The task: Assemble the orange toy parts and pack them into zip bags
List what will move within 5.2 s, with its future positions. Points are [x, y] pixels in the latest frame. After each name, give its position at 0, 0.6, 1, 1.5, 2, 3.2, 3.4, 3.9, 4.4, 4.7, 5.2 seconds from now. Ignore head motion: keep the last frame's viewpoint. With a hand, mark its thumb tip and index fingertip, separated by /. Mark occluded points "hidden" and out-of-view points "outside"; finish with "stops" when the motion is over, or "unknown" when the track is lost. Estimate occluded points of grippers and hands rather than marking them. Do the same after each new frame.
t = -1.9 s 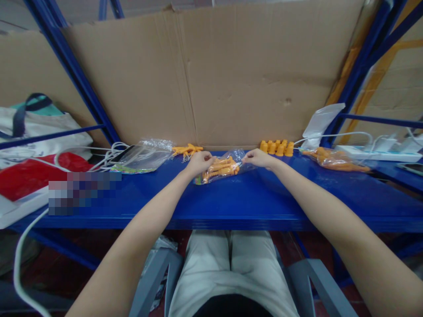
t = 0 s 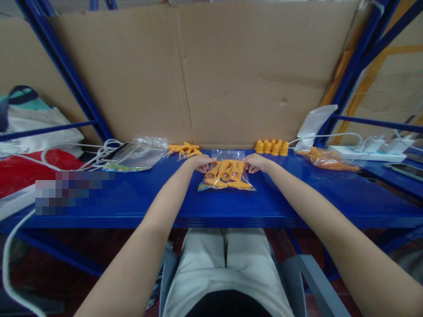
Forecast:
clear zip bag of orange parts: [227, 173] [227, 174] [231, 176] [233, 179] [228, 179] [229, 180] stops
left hand: [218, 159]/[213, 167] [216, 161]/[214, 163] [216, 160]/[212, 160] [219, 162]/[215, 162] [219, 163]/[213, 161] [213, 167]/[216, 163] [211, 167]/[216, 165] [212, 170]/[218, 166] [217, 161]/[217, 166] [221, 163]/[216, 167] [228, 164]/[223, 165]
right hand: [242, 163]/[242, 165] [244, 158]/[243, 159] [246, 159]/[244, 158] [245, 157]/[244, 158] [240, 161]/[240, 160] [243, 165]/[242, 162] [244, 165]/[245, 162] [246, 167]/[246, 164] [252, 162]/[247, 167] [251, 162]/[246, 167] [243, 161]/[243, 163]

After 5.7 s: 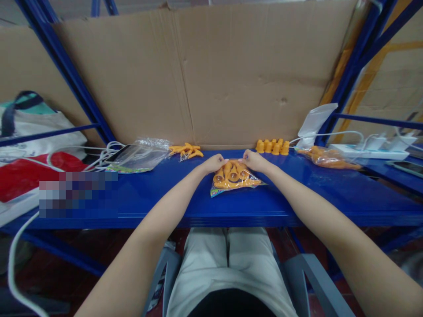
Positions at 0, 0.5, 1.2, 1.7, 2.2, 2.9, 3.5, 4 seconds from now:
left hand: [229, 161]/[224, 164] [231, 159]/[223, 162] [228, 159]/[225, 160] [224, 161]/[233, 160] [229, 161]/[235, 158] [231, 160]/[232, 161] [237, 161]/[239, 160] unknown

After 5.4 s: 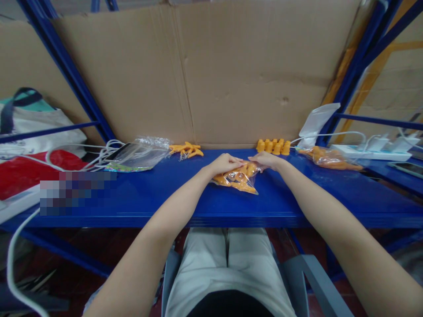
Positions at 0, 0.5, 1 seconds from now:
left hand: [242, 165]/[244, 167] [241, 159]/[237, 167] [241, 158]/[236, 166]

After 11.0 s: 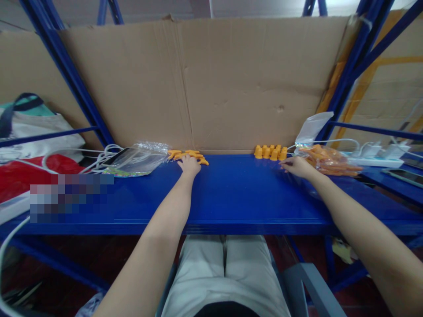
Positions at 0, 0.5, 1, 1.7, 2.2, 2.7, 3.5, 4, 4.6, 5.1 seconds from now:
orange T-handle with metal corkscrew: [200, 161] [207, 157] [213, 166] [220, 165] [221, 165] [221, 165] [221, 165] [221, 165] [219, 166] [223, 162]
orange plastic corkscrew sleeve: hidden hidden hidden hidden hidden hidden hidden hidden [259, 161] [247, 162]
left hand: [199, 163]/[197, 159] [206, 159]/[202, 158] [215, 166]/[210, 168] [216, 166]/[218, 162] [217, 166]/[219, 163] [218, 166]/[219, 164] [217, 166]/[219, 164] [218, 166]/[218, 163] [216, 168]/[213, 166] [218, 166]/[219, 162]
right hand: [283, 165]/[277, 166] [283, 165]/[277, 165] [283, 165]/[278, 166] [282, 165]/[277, 166] [275, 169]/[269, 168] [262, 162]/[263, 150] [272, 156]/[273, 147] [269, 155]/[271, 149] [255, 164]/[257, 162] [249, 163]/[245, 158]

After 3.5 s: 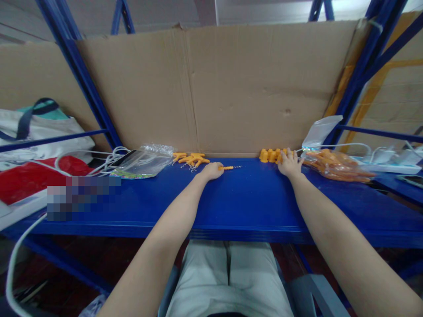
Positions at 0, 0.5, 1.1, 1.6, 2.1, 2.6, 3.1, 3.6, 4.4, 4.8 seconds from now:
orange plastic corkscrew sleeve: hidden hidden [264, 165] [252, 166] [248, 165] stops
right hand: [278, 160]/[279, 151] [275, 159]/[277, 153] [260, 167]/[262, 166] [254, 167]/[250, 162] [251, 168]/[246, 161] [246, 166]/[242, 159] [245, 166]/[243, 158] [244, 166]/[245, 161] [246, 163]/[246, 167] [247, 156]/[248, 168]

